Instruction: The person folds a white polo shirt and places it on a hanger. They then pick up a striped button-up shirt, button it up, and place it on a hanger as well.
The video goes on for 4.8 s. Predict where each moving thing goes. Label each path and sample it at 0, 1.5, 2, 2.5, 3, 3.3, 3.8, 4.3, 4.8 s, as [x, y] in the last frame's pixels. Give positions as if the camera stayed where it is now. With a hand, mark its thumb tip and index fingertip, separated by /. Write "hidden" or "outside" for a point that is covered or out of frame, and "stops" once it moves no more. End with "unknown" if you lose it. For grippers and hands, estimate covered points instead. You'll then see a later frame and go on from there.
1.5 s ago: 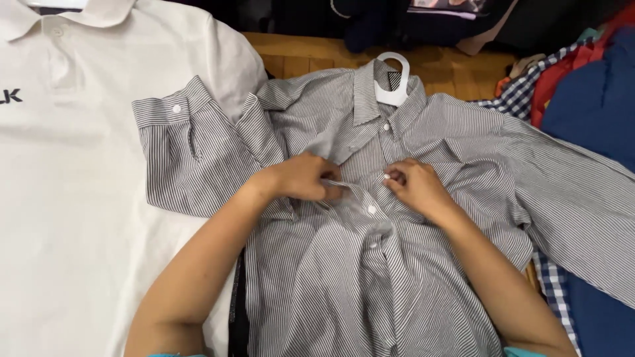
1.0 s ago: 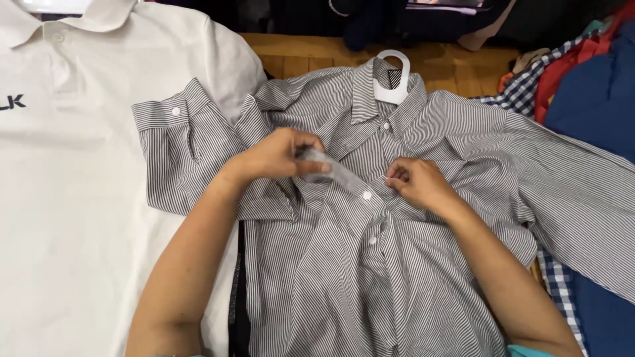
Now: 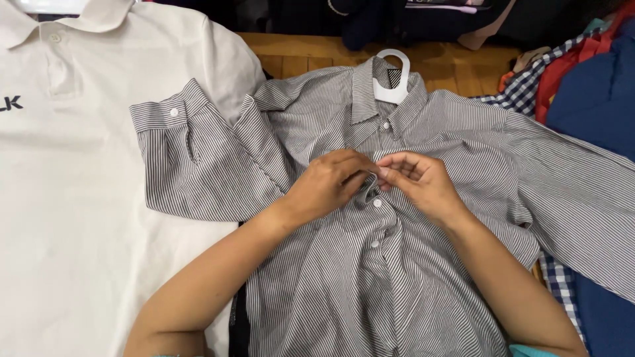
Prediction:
left hand: [370, 175]/[377, 171] [369, 175]/[371, 167] [368, 177]/[369, 169] [373, 172]/[372, 168] [370, 177]/[370, 171] [364, 190]/[363, 167] [347, 197]/[343, 170] [329, 152]/[326, 148] [336, 89]/[333, 71]
right hand: [382, 170]/[379, 161] [379, 177]/[378, 163] [379, 180]/[377, 169] [382, 170]/[380, 160] [380, 171]/[380, 162] [379, 193]/[376, 189] [401, 161]/[399, 151] [390, 169]/[396, 168] [415, 118]/[416, 102]

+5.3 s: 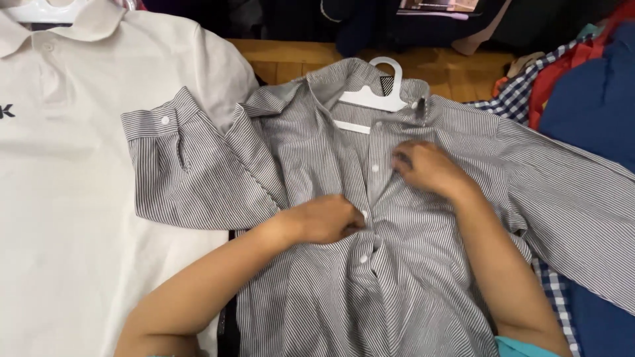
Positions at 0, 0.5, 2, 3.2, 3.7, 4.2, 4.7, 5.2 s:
left hand: [363, 233]/[356, 232] [343, 156]/[355, 148] [363, 161]/[359, 162] [361, 163]/[364, 157] [360, 160]/[364, 157] stops
right hand: [394, 171]/[393, 161] [378, 179]/[377, 173] [379, 158]/[375, 149] [370, 167]/[371, 153] [374, 161]/[371, 153] [372, 162]/[371, 156] [374, 159]/[373, 152] [370, 159]/[370, 150]

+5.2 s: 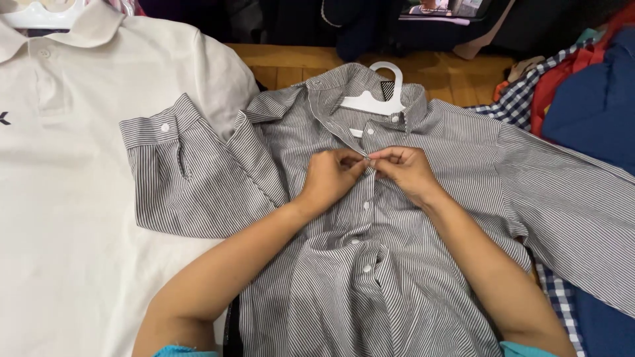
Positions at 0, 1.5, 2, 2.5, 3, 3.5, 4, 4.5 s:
left hand: [364, 163]/[364, 160] [340, 159]/[335, 161] [346, 127]/[338, 128] [344, 114]/[342, 116] [362, 135]/[357, 130] [364, 133]/[362, 128] [361, 130]/[360, 125] [369, 129]/[371, 128]
right hand: [372, 163]/[371, 155] [378, 170]/[376, 168] [364, 146]/[364, 137] [364, 148]/[371, 148] [368, 137]/[369, 134] [373, 131]/[373, 125] [373, 130]/[370, 123] [375, 125]/[372, 124]

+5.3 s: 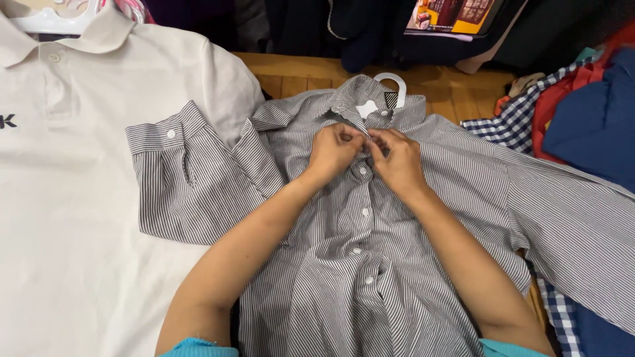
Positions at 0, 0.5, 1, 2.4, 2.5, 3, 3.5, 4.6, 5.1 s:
left hand: [361, 139]/[361, 138] [366, 141]/[367, 135] [347, 143]/[339, 151] [355, 144]/[351, 143] [354, 141]/[350, 139] [355, 137]/[349, 132] [362, 132]/[360, 120] [363, 143]/[364, 136] [359, 141]/[360, 134]
right hand: [369, 144]/[367, 134] [375, 141]/[373, 134] [374, 184]/[371, 181] [369, 135]/[374, 132] [367, 133]/[373, 132] [372, 131]/[373, 125] [374, 132]/[374, 128] [371, 138]/[369, 133] [369, 137]/[366, 131]

